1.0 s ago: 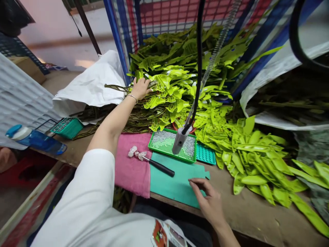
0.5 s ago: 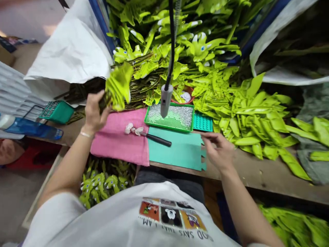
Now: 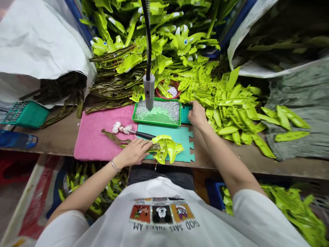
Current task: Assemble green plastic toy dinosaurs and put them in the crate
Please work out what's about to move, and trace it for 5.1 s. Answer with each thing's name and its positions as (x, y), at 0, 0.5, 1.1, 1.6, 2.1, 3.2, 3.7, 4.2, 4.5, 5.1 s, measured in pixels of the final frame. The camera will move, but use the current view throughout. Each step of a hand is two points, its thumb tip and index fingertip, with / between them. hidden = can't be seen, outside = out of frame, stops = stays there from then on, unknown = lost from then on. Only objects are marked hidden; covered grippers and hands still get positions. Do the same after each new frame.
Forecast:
green dinosaur half shell with olive limb: (154, 146) (157, 143) (159, 142) (159, 143) (159, 143) (159, 143) (157, 145) (157, 144) stops
left hand: (148, 152)/(152, 143) (153, 147)/(157, 139) (154, 147)/(158, 139) (155, 148)/(158, 139) (155, 149)/(158, 141) (155, 148)/(158, 140) (154, 150)/(158, 141) (160, 155)/(161, 149) (160, 152)/(163, 148) (161, 151)/(162, 143)
right hand: (189, 111)/(186, 103) (186, 111)/(179, 107) (186, 113)/(184, 109) (186, 112)/(188, 111) (170, 151)/(171, 147) (170, 149)/(174, 143) (169, 151)/(170, 146) (170, 146)/(173, 145) (168, 151)/(169, 147) (166, 154)/(163, 143)

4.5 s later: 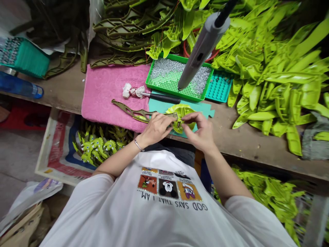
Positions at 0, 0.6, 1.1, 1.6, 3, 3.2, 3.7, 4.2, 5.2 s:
left hand: (171, 125)/(175, 121) (173, 124)/(176, 115) (172, 124)/(177, 117) (172, 124)/(177, 115) (171, 135)/(175, 131) stops
right hand: (182, 125)/(184, 121) (177, 128)/(177, 116) (180, 124)/(179, 122) (180, 124)/(181, 121) (188, 134)/(187, 133) (186, 132)/(186, 131) (183, 131)/(188, 135) (184, 130)/(190, 132) (185, 130)/(193, 130)

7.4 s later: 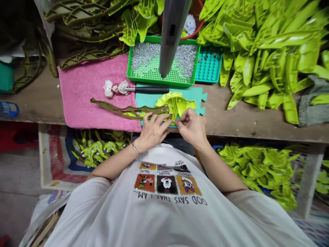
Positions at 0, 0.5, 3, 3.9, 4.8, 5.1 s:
green dinosaur half shell with olive limb: (162, 109) (161, 108) (158, 110) (143, 112) (143, 106) (143, 107)
green dinosaur face shell with blue eye: hidden hidden (218, 97) (175, 103) (172, 109) (172, 109)
left hand: (168, 131)/(171, 122) (172, 132)/(174, 121) (176, 135)/(176, 123) (174, 134)/(175, 122) (160, 118)/(157, 103) (159, 115)/(157, 105)
right hand: (178, 123)/(183, 122) (180, 120)/(180, 119) (252, 99)/(249, 100) (199, 112)/(196, 103) (194, 114)/(191, 108) (194, 113)/(191, 107)

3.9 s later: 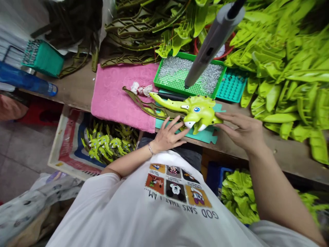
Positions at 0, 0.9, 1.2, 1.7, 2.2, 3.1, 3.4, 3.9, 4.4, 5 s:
green dinosaur half shell with olive limb: (160, 114) (163, 108) (163, 109) (162, 109) (162, 109) (175, 115) (172, 113) (179, 114) (175, 110) (173, 113)
green dinosaur face shell with blue eye: (194, 111) (190, 117) (190, 117) (190, 117) (190, 117) (199, 111) (199, 111) (201, 114) (193, 109) (191, 120)
left hand: (185, 142)/(189, 130) (176, 123)/(176, 108) (175, 120)/(176, 110) (175, 119)/(176, 111) (176, 119)/(175, 113) (176, 120)/(177, 108) (154, 113)/(156, 104) (151, 115)/(154, 106) (160, 112)/(161, 93) (181, 128)/(190, 112)
right hand: (217, 124)/(216, 115) (211, 126)/(210, 119) (211, 125)/(210, 119) (212, 125)/(209, 119) (210, 121)/(210, 113) (193, 119)/(189, 114) (172, 114)/(172, 106) (156, 114)/(153, 110) (200, 125)/(203, 115) (187, 139)/(185, 138)

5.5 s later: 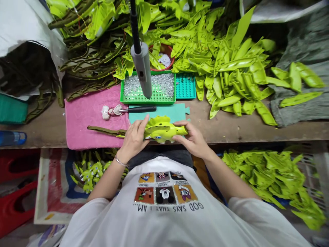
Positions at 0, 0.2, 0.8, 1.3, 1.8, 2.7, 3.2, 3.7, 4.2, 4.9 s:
green dinosaur half shell with olive limb: (147, 129) (142, 126) (118, 125) (120, 124) (121, 124) (130, 127) (126, 120) (120, 111) (118, 109) (122, 108)
green dinosaur face shell with blue eye: (159, 134) (156, 131) (150, 126) (151, 127) (151, 126) (157, 128) (149, 126) (136, 125) (139, 122) (141, 121)
olive ribbed plastic limb: hidden hidden hidden hidden hidden (213, 103) (211, 108) (195, 127) (183, 125) (188, 126)
left hand: (149, 134)/(149, 116) (142, 132)/(147, 112) (151, 137)/(148, 110) (157, 139)/(150, 109) (158, 140)/(150, 110) (161, 140)/(158, 114) (157, 142)/(147, 127) (144, 130)/(141, 121) (148, 128)/(142, 122) (150, 129)/(143, 123)
right hand: (174, 136)/(174, 125) (176, 130)/(173, 125) (249, 57)/(247, 52) outside unknown

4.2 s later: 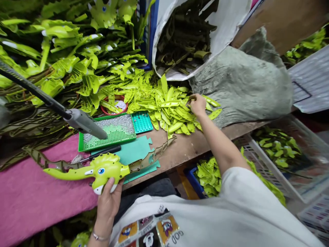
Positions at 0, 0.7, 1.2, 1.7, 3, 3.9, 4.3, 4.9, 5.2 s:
green dinosaur half shell with olive limb: (75, 165) (79, 162) (77, 168) (73, 174) (57, 183) (59, 183) (61, 184) (59, 186) (62, 184)
green dinosaur face shell with blue eye: (103, 171) (105, 169) (106, 172) (103, 176) (88, 186) (84, 182) (87, 182) (87, 184) (86, 184)
olive ribbed plastic limb: (149, 158) (153, 159) (144, 160) (148, 162) (143, 170) (146, 154) (149, 155) (146, 156) (145, 158)
narrow green plastic cover piece: hidden hidden hidden hidden hidden (169, 141) (142, 163) stops
left hand: (113, 174)/(107, 168) (115, 175)/(109, 168) (118, 178)/(114, 168) (121, 181)/(116, 167) (128, 193)/(129, 181) (133, 177)/(126, 164) (135, 180)/(127, 169) (129, 175)/(127, 170) (128, 177)/(126, 169)
right hand: (189, 100)/(186, 100) (193, 101)/(191, 99) (142, 166)/(136, 154) (131, 178)/(123, 167) (131, 156)/(132, 155) (167, 145)/(170, 135) (141, 171)/(144, 158) (140, 159)/(143, 154) (151, 154)/(150, 149)

